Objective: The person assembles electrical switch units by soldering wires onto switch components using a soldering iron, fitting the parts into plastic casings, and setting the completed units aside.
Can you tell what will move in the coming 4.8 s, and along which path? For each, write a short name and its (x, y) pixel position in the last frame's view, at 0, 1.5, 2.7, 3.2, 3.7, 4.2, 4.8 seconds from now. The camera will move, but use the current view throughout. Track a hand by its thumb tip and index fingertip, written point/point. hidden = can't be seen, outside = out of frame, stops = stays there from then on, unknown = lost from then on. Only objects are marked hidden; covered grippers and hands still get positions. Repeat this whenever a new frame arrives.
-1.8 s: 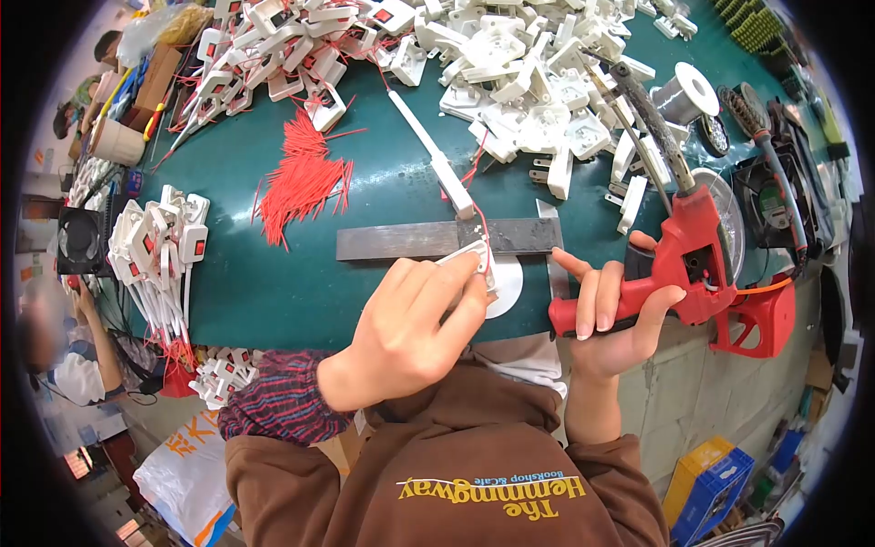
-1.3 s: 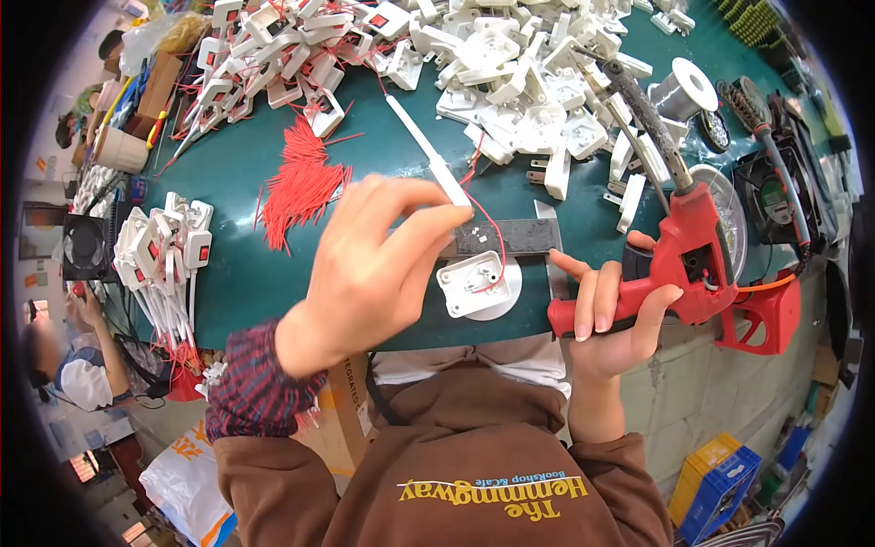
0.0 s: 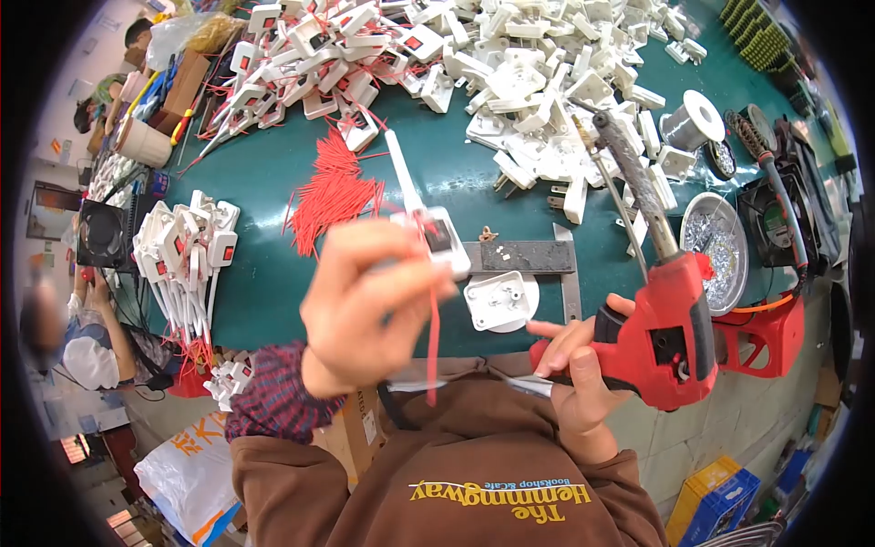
red soldering gun: (670, 312) (607, 369) (605, 371) (561, 338) (585, 353) (656, 367) (721, 366)
white switch housing with cord and red wires: (432, 235) (454, 348) (461, 354) (456, 355) (391, 333) (366, 315) (389, 314)
left hand: (436, 276)/(442, 258) (401, 316)/(420, 299) (402, 337)/(420, 318) (392, 371)/(395, 353) (483, 358)/(478, 358) (468, 332)/(467, 322) (483, 311)/(476, 307)
right hand: (578, 340)/(607, 279) (526, 401)/(529, 387) (514, 394)/(525, 375) (490, 370)/(512, 340) (495, 371)/(499, 359) (565, 385)/(619, 332) (709, 458)/(668, 365)

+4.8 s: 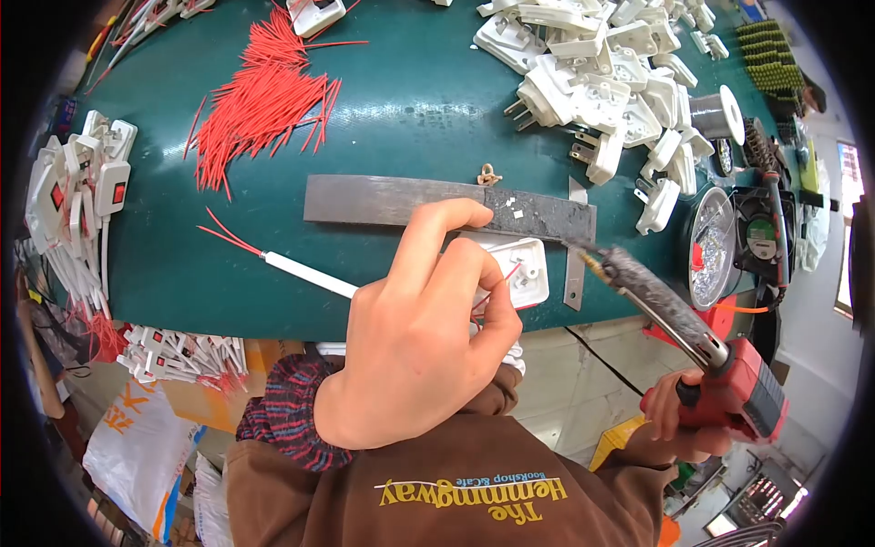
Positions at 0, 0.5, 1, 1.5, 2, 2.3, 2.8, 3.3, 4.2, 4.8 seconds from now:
red soldering gun: (736, 383) (749, 343) (752, 346) (744, 363) (745, 358) (748, 355) (765, 358) (731, 326) (661, 324) (668, 455)
left hand: (483, 288)/(480, 287) (480, 286)/(477, 282) (482, 285)/(479, 278) (479, 287)/(477, 280) (481, 283)/(477, 276) (481, 282)/(478, 277) (480, 283)/(477, 275) (498, 278)/(486, 278) (508, 304)/(505, 291) (502, 291)/(498, 284)
right hand: (713, 466)/(682, 371) (748, 427)/(701, 366) (738, 406)/(710, 366) (706, 441)/(711, 380) (719, 450)/(720, 369) (736, 436)/(723, 363) (735, 457)/(716, 406) (667, 376)/(649, 279) (536, 373)/(549, 300) (637, 527)/(624, 441)

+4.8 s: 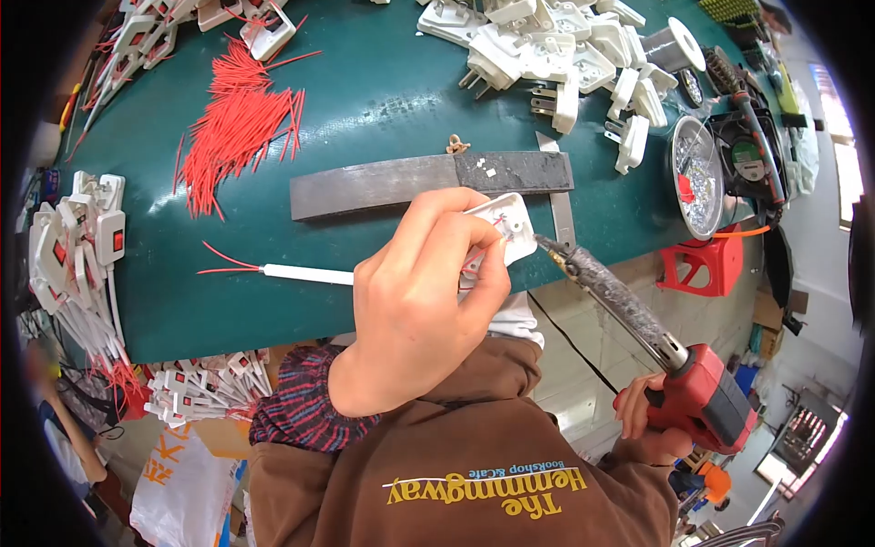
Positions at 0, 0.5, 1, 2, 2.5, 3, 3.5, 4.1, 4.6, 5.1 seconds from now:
red soldering gun: (697, 388) (691, 388) (704, 393) (704, 390) (735, 377) (698, 156) (702, 142) (485, 333) (475, 336) (598, 278)
white switch housing with cord and red wires: (342, 278) (348, 287) (349, 291) (348, 291) (466, 281) (467, 269) (453, 285) hidden hidden hidden
white plug casing: (565, 107) (565, 107) (565, 107) (565, 107) (565, 107) (565, 107) (622, 127) (507, 219) (484, 232) (496, 236)
left hand: (488, 249)/(482, 241) (491, 246)/(484, 241) (489, 244)/(484, 237) (492, 242)/(484, 239) (489, 249)/(487, 243) (496, 246)/(490, 239) (447, 278)/(471, 212) unknown
right hand: (682, 471)/(649, 382) (663, 462)/(646, 419) (676, 481)/(649, 413) (659, 452)/(661, 440) (701, 471)/(681, 380) (642, 180)/(685, 132) (633, 164)/(672, 143) (521, 278)/(535, 247) (502, 279)/(500, 260) (554, 250)/(617, 239)

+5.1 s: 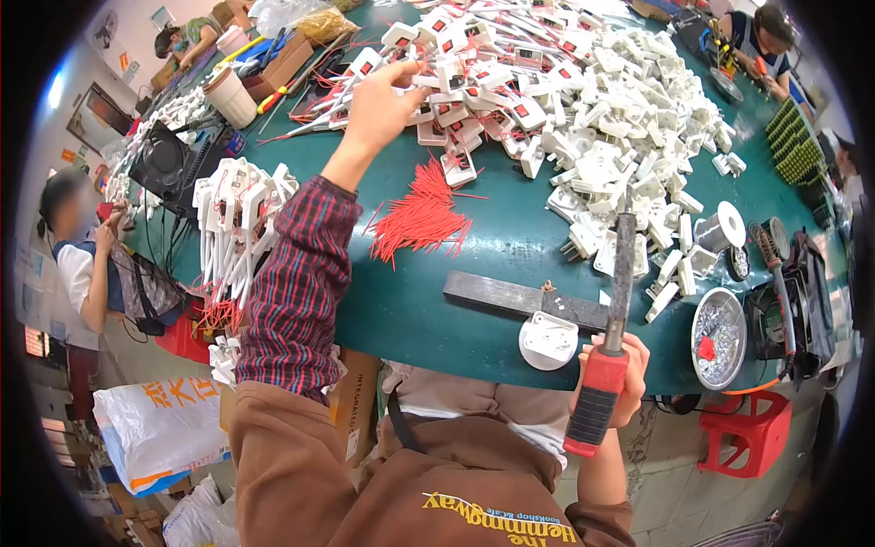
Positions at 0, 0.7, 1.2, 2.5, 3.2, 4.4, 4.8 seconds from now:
red soldering gun: (602, 376) (640, 401) (623, 395) (702, 440) (726, 394) (717, 402) (736, 413)
white switch housing with cord and red wires: (417, 82) (499, 313) (499, 389) (527, 375) (464, 313) stops
left hand: (429, 91)/(421, 70) (487, 336)/(503, 328) (504, 413)/(517, 398) (548, 337)/(542, 336) stops
right hand: (581, 355)/(616, 352) (590, 361)/(602, 361) (548, 395)/(561, 374) (652, 485)/(655, 413) (730, 442)/(707, 413) (690, 470)/(697, 418) (719, 469)/(700, 425)

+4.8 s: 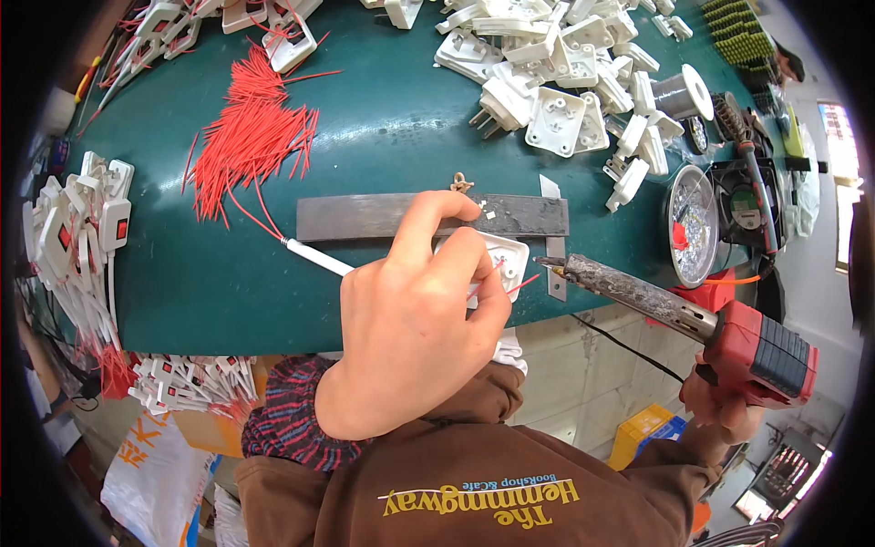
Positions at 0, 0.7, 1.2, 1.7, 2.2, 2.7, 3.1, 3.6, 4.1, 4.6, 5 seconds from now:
red soldering gun: (746, 349) (693, 305) (683, 331) (682, 365) (656, 355) (617, 380) (669, 361) (661, 443) (663, 441) (661, 445) (663, 450)
white switch housing with cord and red wires: (336, 267) (483, 339) (481, 334) (477, 337) (475, 333) (471, 344) (478, 348) (479, 334) stops
left hand: (480, 273)/(467, 279) (488, 279)/(474, 281) (491, 303)/(499, 294) (485, 306)/(484, 296) (489, 292)/(491, 281) (483, 287)/(478, 280) (486, 287)/(477, 278) (480, 287)/(479, 277) stops
right hand: (736, 426)/(699, 352) (658, 361)/(613, 289) (565, 374)/(581, 292) (575, 403)/(601, 296) (512, 395)/(530, 313) (518, 419)/(534, 300) (604, 411)/(602, 312) (642, 515)/(611, 435) (608, 508)/(616, 448) (608, 495)/(614, 475) (604, 502)/(609, 474)

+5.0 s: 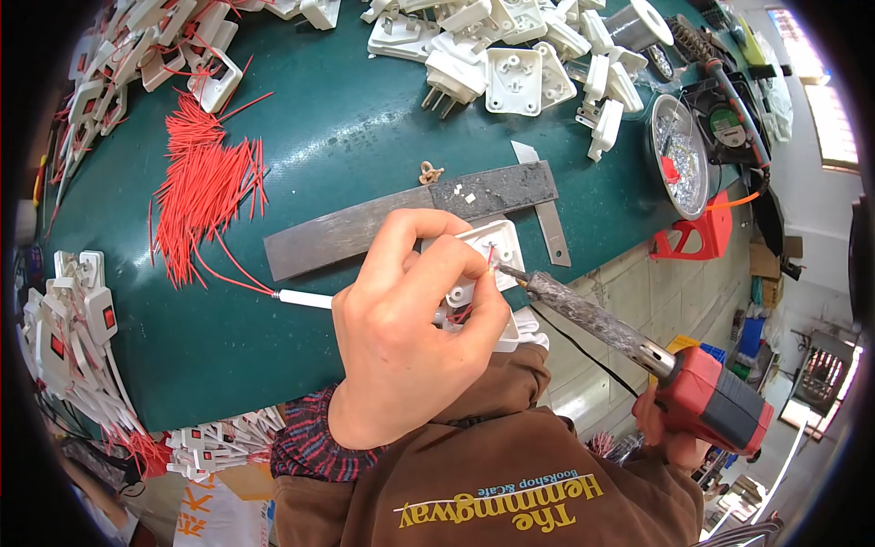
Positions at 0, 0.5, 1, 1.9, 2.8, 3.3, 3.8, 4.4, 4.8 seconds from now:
red soldering gun: (703, 392) (700, 394) (696, 400) (719, 356) (698, 201) (641, 222) (406, 341) (721, 230) (714, 242)
white plug casing: (489, 257) (488, 257) (490, 256) (488, 255) (480, 259) (331, 278) hidden hidden hidden
white switch housing with cord and red wires: (489, 324) (488, 324) (490, 323) (488, 323) (482, 324) (467, 454) hidden hidden hidden
white plug casing: (604, 130) (604, 130) (604, 130) (604, 130) (615, 208) (549, 231) (484, 271) (494, 259) (480, 241)
left hand: (475, 280)/(475, 270) (474, 281)/(474, 271) (474, 282)/(474, 271) (474, 278)/(477, 271) (432, 318)/(472, 272) (387, 396)/(273, 430) unknown
right hand: (657, 460)/(655, 429) (646, 473)/(653, 413) (650, 465)/(663, 397) (673, 397)/(680, 356) (638, 214)/(657, 205) (563, 271)/(607, 223) (441, 332)/(473, 283) (672, 258)/(665, 196) (667, 267)/(658, 203)

